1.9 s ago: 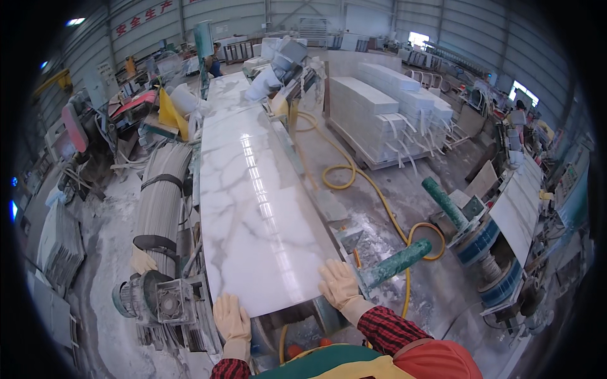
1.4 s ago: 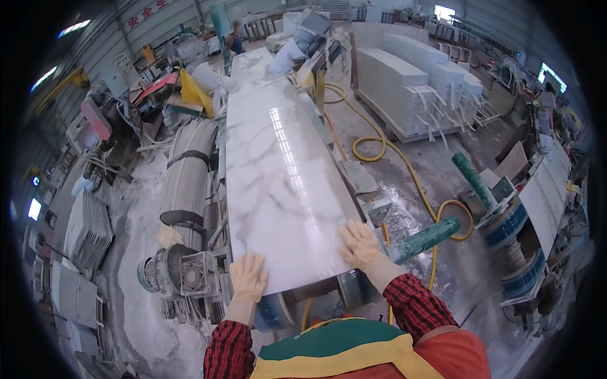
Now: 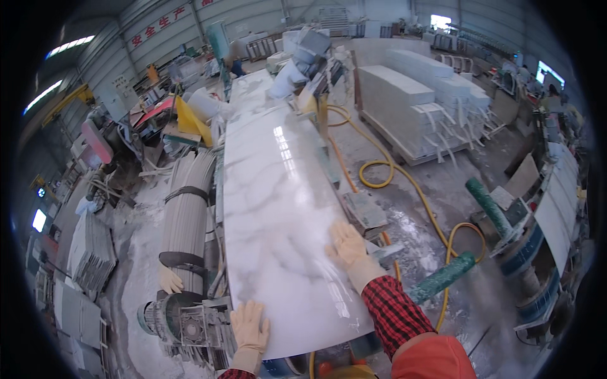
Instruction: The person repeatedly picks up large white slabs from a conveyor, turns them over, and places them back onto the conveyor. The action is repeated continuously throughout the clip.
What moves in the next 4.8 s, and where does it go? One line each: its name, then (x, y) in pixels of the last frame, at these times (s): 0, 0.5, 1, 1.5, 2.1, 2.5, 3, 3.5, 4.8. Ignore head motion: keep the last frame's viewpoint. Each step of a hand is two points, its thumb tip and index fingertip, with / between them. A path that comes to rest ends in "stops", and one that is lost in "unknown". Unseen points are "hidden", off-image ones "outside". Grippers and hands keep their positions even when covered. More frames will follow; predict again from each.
white marble slab with dark veins: (289, 275) (300, 281) (301, 296) (298, 292) (305, 309) (316, 324) (317, 327) (319, 329) (493, 303)
left hand: (268, 323)/(260, 306) (272, 320)/(264, 304) (276, 355)/(269, 341) (277, 354)/(272, 340) outside/(279, 366) outside/(283, 366) (269, 327)/(263, 311) (253, 270)/(247, 256) (427, 287)/(419, 296)
right hand: (327, 248)/(333, 227) (359, 309)/(368, 287) (375, 326)/(387, 307) (338, 332)/(334, 329) (346, 346)/(339, 342) (362, 367)/(351, 367) (354, 373)/(353, 370) (348, 378)/(343, 378) (518, 331)/(514, 328)

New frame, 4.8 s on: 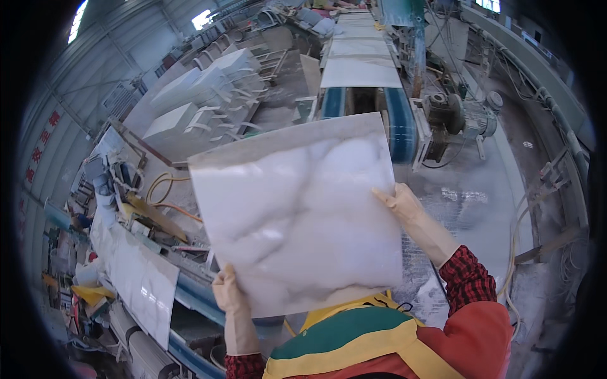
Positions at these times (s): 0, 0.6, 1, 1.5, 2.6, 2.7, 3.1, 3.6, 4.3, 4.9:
white marble slab with dark veins: (299, 213) (353, 166) (349, 135) (350, 121) (357, 106) (357, 107) (356, 103) (361, 111) (361, 110) (360, 102)
left hand: (226, 264)/(234, 272) (296, 178)/(300, 189) (304, 158)/(305, 166) (309, 141)/(308, 150) (314, 131)/(309, 129) (313, 131)/(309, 129) (316, 128)/(310, 126) (313, 131)/(309, 129) (317, 134)/(311, 134) (320, 131)/(313, 129)
right hand: (371, 195)/(372, 194) (413, 160)/(412, 170) (411, 144)/(413, 153) (411, 190)/(423, 183) (414, 154)/(416, 166) (416, 157)/(417, 169) (413, 150)/(416, 162) (413, 156)/(414, 166) (415, 154)/(420, 168) (380, 129)/(386, 115)

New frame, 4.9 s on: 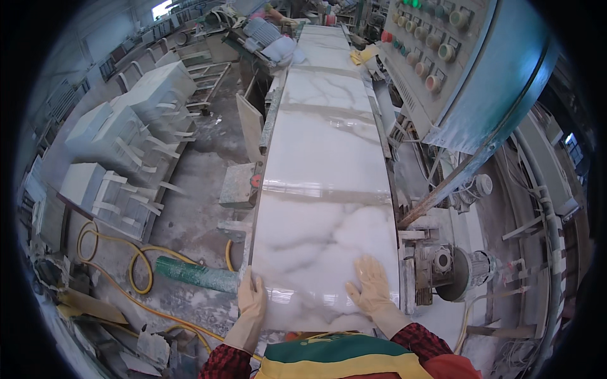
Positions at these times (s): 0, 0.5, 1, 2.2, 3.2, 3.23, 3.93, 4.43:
white marble slab with dark veins: (325, 258) (318, 270) (326, 259) (323, 272) (312, 269) stops
left hand: (258, 279)/(248, 267) (231, 322)/(226, 310) (223, 371)/(218, 366) outside outside outside outside outside
right hand: (348, 286)/(358, 260) (324, 290)/(328, 269) (261, 299)/(254, 282) (384, 285)/(378, 272) outside outside outside outside

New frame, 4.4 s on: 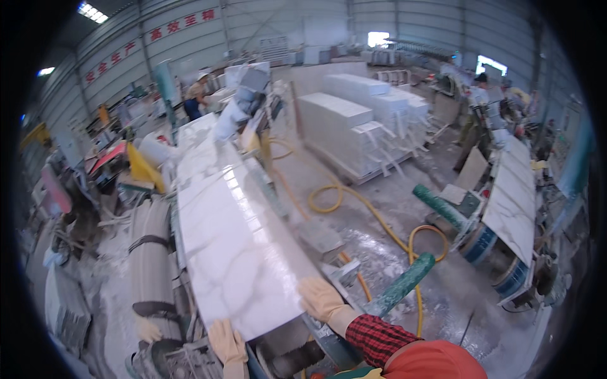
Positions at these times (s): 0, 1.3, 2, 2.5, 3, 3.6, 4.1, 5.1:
white marble slab with beige veins: (249, 275) (251, 283) (253, 283) (255, 285) (245, 286) (249, 284) (250, 289) (252, 295)
left hand: (235, 335)/(224, 322) (236, 338)/(226, 326) (236, 341)/(226, 329) (237, 344)/(227, 331) (235, 345)/(226, 333) (236, 347)/(227, 335) (237, 349)/(228, 337) (240, 354)/(230, 342)
right hand: (302, 301)/(300, 288) (310, 303)/(308, 288) (311, 306)/(310, 291) (314, 309)/(312, 295) (312, 311)/(310, 294) (313, 313)/(312, 295) (316, 315)/(314, 297) (319, 319)/(317, 302)

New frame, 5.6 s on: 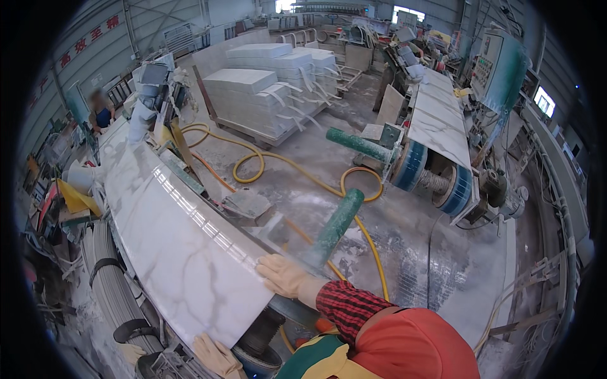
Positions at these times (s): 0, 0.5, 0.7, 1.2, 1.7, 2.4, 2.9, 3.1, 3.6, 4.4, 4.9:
white marble slab with beige veins: (202, 281) (205, 285) (214, 287) (217, 291) (213, 293) (213, 288) (214, 291) (217, 293) (222, 297) (226, 306) (226, 298)
left hand: (216, 344)/(202, 335) (219, 345)/(205, 337) (223, 347)/(208, 340) (216, 333)/(200, 321) (221, 340)/(205, 330) (218, 332)/(206, 325) (221, 333)/(209, 328) (231, 343)/(216, 334) (236, 349)/(222, 339) (255, 372)/(239, 362) (241, 362)/(225, 352)
right hand: (268, 283)/(260, 268) (272, 283)/(264, 270) (272, 284)/(264, 271) (247, 264)/(238, 244) (209, 233)/(205, 216) (288, 284)/(280, 264) (308, 294)/(301, 274) (309, 296)/(303, 275) (311, 300)/(305, 279) (310, 320)/(306, 317) (282, 311)/(279, 313)

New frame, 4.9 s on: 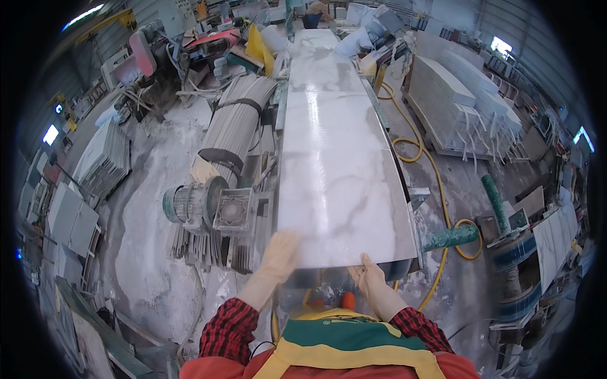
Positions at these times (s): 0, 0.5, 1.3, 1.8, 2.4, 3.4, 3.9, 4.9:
white marble slab with beige veins: (344, 204) (344, 236) (351, 238) (359, 236) (495, 260) (507, 283) (512, 279) (517, 274)
left hand: (300, 254)/(301, 236) (298, 282)/(300, 261) (323, 170)/(314, 166) (317, 166)/(301, 161) (440, 215)/(430, 225) (497, 240)/(487, 240) (508, 238)/(496, 242) (513, 236)/(502, 235)
right hand: (364, 253)/(357, 253) (368, 293)/(358, 293) (354, 300)/(349, 303) (347, 311)/(350, 296) (510, 302)/(510, 297) (507, 324)/(512, 320) (481, 338)/(492, 335) (502, 325)/(496, 331)

